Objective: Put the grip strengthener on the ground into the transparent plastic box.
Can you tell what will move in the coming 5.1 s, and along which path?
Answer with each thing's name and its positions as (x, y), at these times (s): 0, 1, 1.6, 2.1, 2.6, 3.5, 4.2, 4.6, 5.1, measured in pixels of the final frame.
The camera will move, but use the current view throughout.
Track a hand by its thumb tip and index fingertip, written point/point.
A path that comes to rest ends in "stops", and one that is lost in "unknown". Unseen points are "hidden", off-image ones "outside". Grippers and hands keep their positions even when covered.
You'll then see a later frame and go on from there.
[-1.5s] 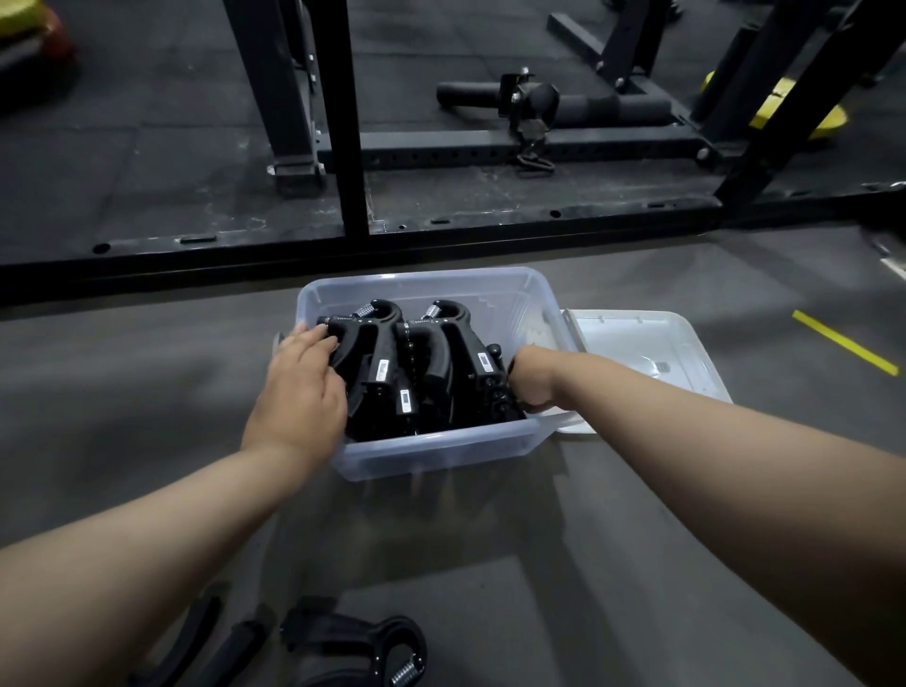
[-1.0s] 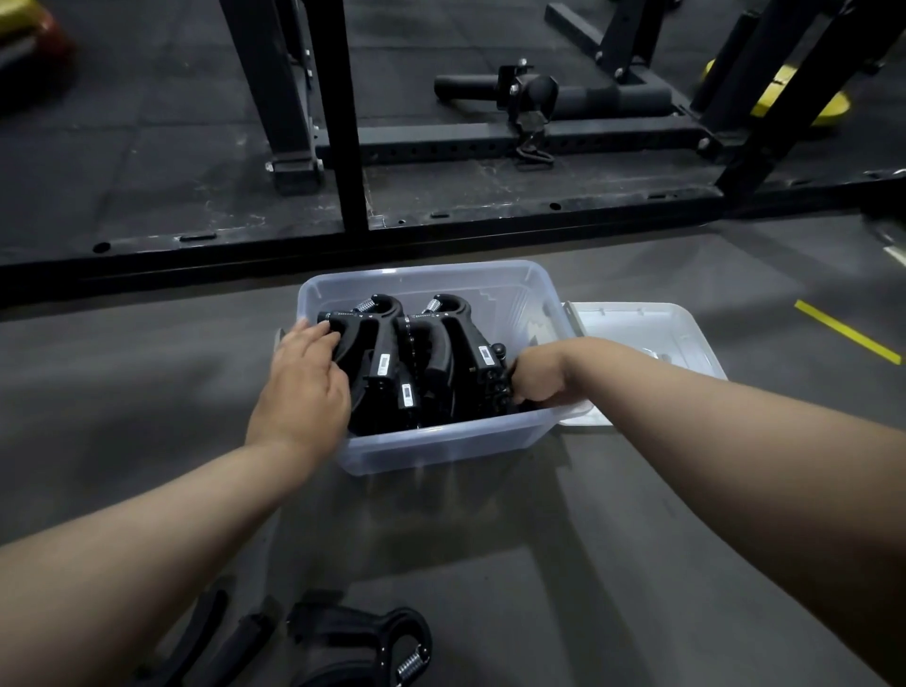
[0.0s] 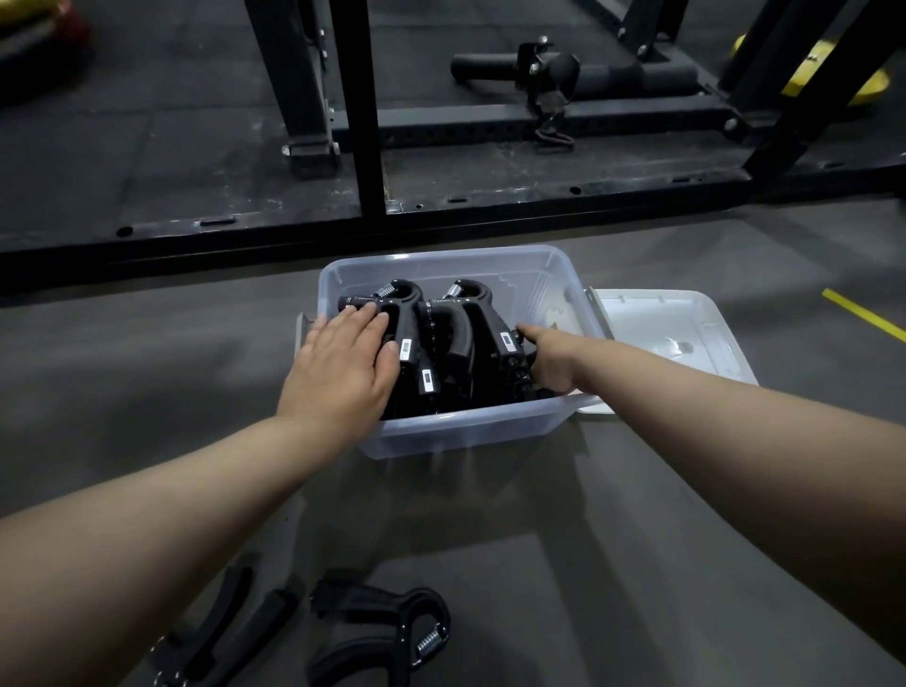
black grip strengthener: (382, 626) (382, 626) (382, 626) (390, 606) (547, 559) (559, 258) (547, 338) (548, 353) (539, 355)
left hand: (391, 342)/(381, 310) (389, 345)/(378, 313) (386, 339)/(379, 324) (405, 335)/(391, 312) (391, 351)/(372, 318) (404, 329)/(385, 310) stops
right hand: (533, 374)/(522, 330) (542, 375)/(536, 383) (313, 680)/(352, 617) (350, 620)/(346, 604) (536, 520)/(511, 502) (569, 263)/(544, 247) (560, 328)/(548, 347) (566, 366)/(554, 332) (558, 378)/(553, 370)

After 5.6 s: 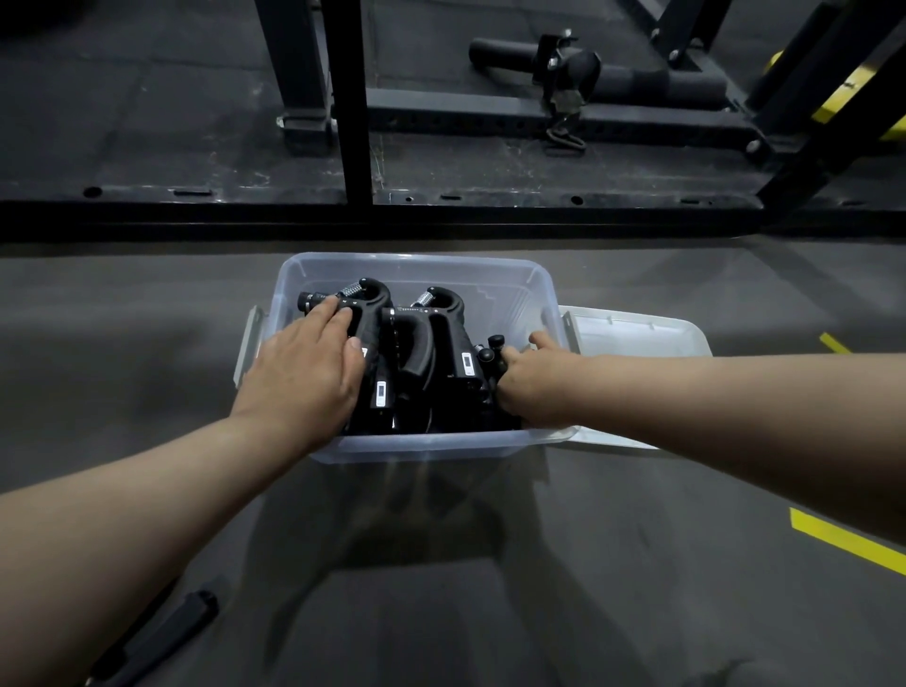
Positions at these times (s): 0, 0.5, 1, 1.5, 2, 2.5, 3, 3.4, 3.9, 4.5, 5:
right hand: (522, 389)/(518, 393) (531, 392)/(523, 391) (515, 384)/(493, 338) (497, 407)/(522, 382) (524, 397)/(521, 387) (511, 375)/(526, 363) (523, 395)/(524, 382) (526, 389)/(525, 393) (502, 347)/(498, 349) (495, 350)/(493, 349) (512, 382)/(533, 352)

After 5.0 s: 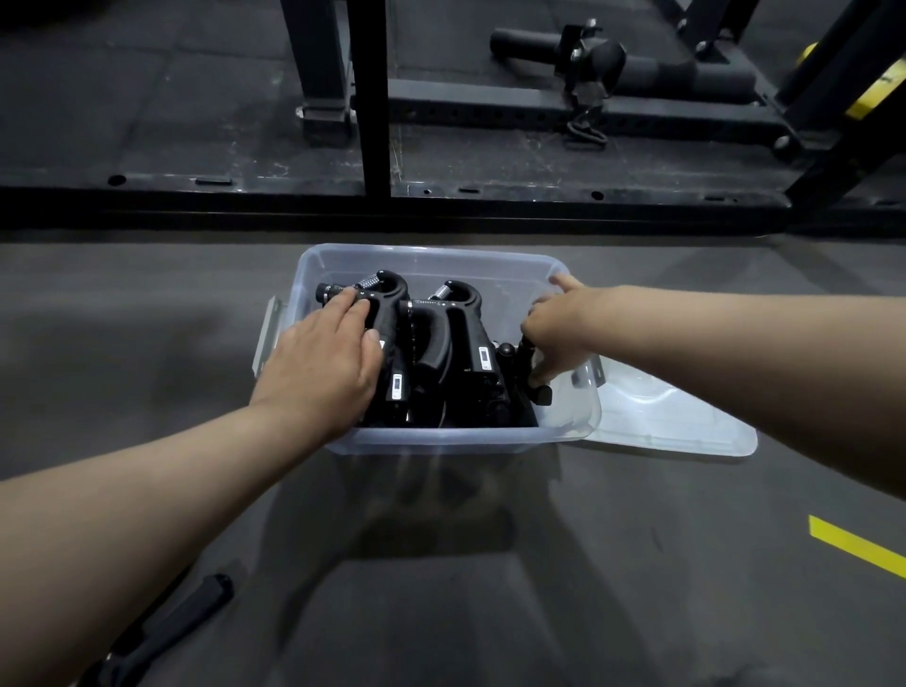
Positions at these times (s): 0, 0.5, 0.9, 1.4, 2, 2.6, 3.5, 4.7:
right hand: (528, 379)/(549, 349) (536, 389)/(554, 379) (521, 407)/(515, 377) (520, 411)/(521, 384) (526, 408)/(529, 390) (530, 359)/(533, 367) (518, 389)/(521, 384) (522, 399)/(532, 399)

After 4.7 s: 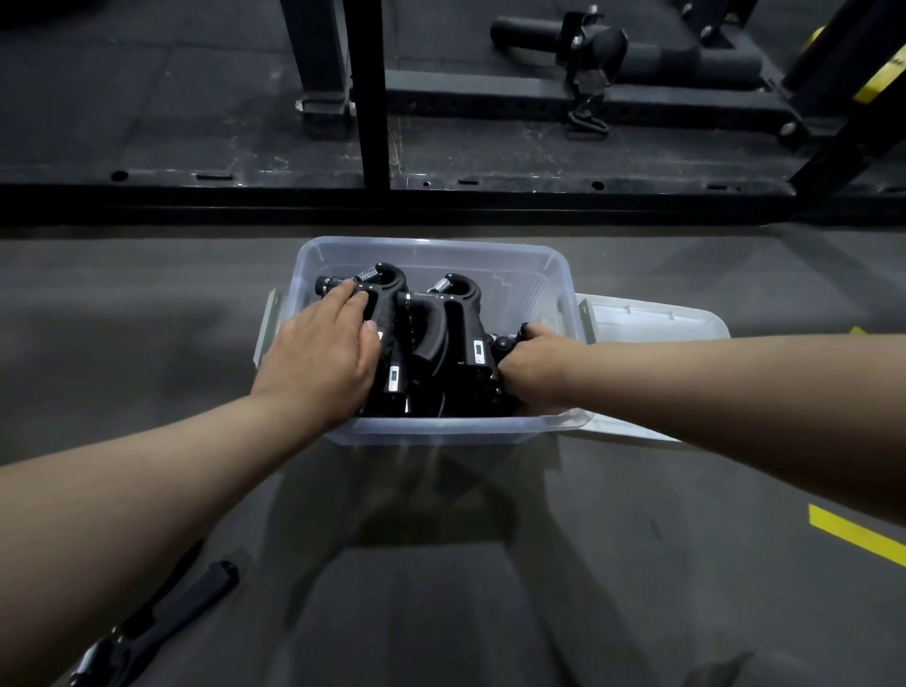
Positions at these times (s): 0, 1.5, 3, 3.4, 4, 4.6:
black grip strengthener: (159, 612) (159, 612) (159, 612) (186, 595) (333, 573) (545, 328)
left hand: (369, 322)/(360, 292) (369, 322)/(359, 293) (287, 366)/(318, 313) (305, 355)/(331, 317) (364, 326)/(364, 296) (370, 350)/(360, 311)
right hand: (520, 390)/(530, 390) (525, 389)/(524, 369) (163, 609)/(118, 569) (210, 600)/(191, 522) (376, 576)/(351, 527) (549, 326)/(556, 336)

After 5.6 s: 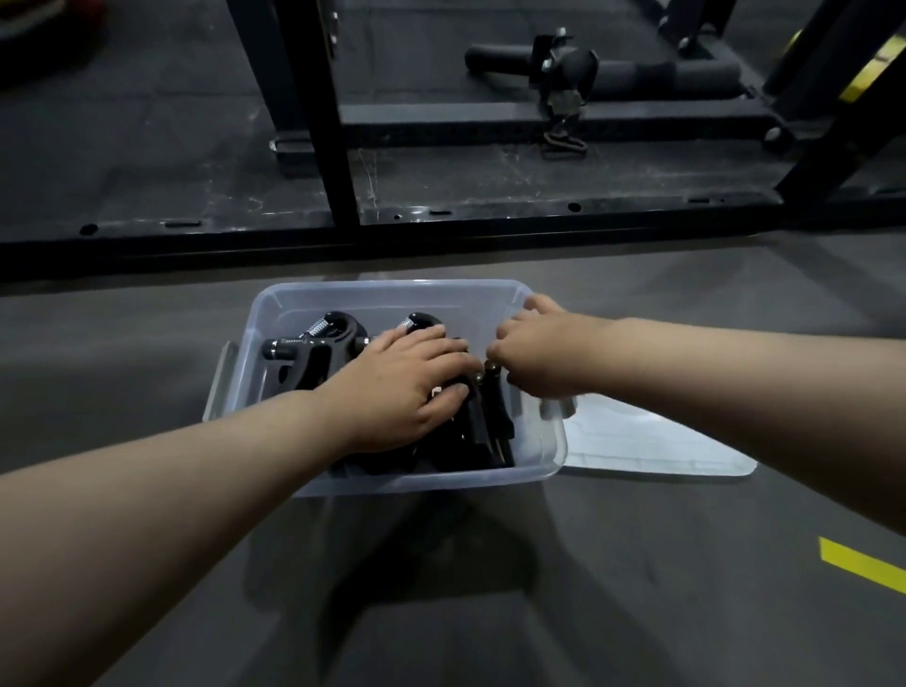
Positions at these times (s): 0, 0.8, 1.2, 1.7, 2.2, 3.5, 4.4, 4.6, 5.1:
left hand: (466, 386)/(483, 361) (451, 392)/(469, 331) (450, 392)/(465, 328) (450, 394)/(464, 327) (448, 391)/(454, 324) (443, 387)/(445, 322) (445, 383)/(454, 331) stops
right hand: (516, 375)/(498, 362) (500, 439)/(495, 393) (496, 445)/(499, 398) (502, 431)/(498, 402) (484, 377)/(479, 349) (468, 375)/(468, 367) (495, 375)/(499, 373) (492, 351)/(495, 359) (485, 388)/(476, 366)

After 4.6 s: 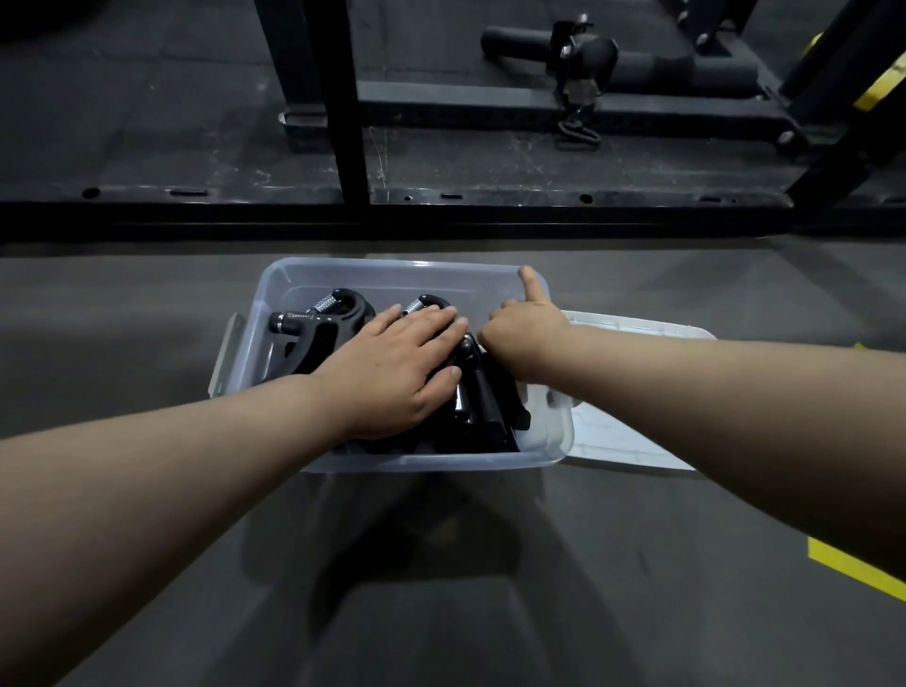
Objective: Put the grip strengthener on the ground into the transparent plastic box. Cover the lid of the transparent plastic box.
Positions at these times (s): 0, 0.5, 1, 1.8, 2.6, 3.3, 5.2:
black grip strengthener: (507, 388) (503, 382) (514, 381) (503, 364) (497, 374) (496, 381) (484, 378)
left hand: (455, 368)/(464, 316) (456, 369)/(460, 315) (456, 367)/(454, 312) (456, 368)/(455, 314) (439, 375)/(441, 316) (399, 374)/(403, 317) (301, 362)/(287, 309)
right hand: (500, 338)/(502, 346) (492, 374)/(483, 352) (469, 337)/(472, 325) (459, 392)/(473, 349) (468, 396)/(488, 379) (502, 386)/(514, 395) (527, 417)/(528, 411)

